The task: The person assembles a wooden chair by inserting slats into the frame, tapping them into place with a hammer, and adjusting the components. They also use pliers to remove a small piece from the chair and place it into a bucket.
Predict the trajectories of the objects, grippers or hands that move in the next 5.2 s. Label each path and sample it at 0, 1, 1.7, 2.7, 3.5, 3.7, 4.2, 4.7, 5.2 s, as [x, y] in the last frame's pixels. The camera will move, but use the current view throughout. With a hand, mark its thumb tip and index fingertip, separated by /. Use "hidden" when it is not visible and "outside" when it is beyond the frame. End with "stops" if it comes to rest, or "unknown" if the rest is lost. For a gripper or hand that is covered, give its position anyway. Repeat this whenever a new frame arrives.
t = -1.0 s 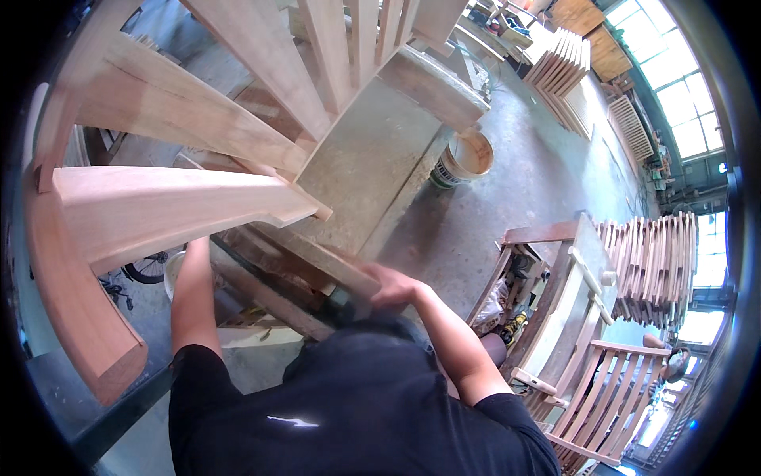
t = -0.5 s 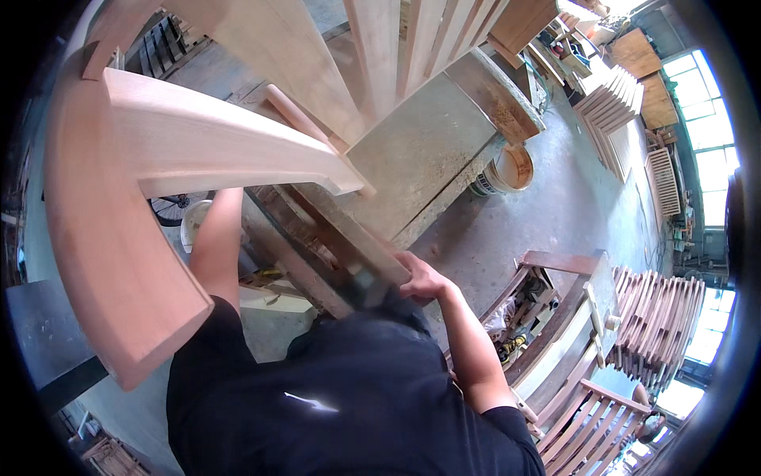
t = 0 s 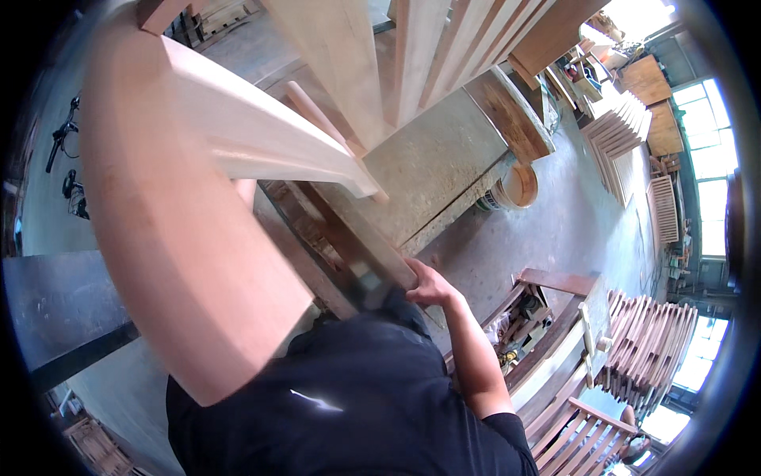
long wooden beam: [359, 228] [364, 238] [350, 212] hidden hidden [357, 236] [343, 234] stops
left hand: [283, 165]/[282, 158] [308, 205]/[304, 201] [318, 203]/[316, 201] [310, 203]/[308, 200] stops
right hand: [407, 295]/[402, 262] [401, 292]/[404, 246] [334, 221]/[338, 180] [332, 221]/[333, 183] [327, 220]/[334, 186] [330, 221]/[335, 192] [326, 223]/[335, 211] [325, 221]/[332, 205] [326, 218]/[331, 196]

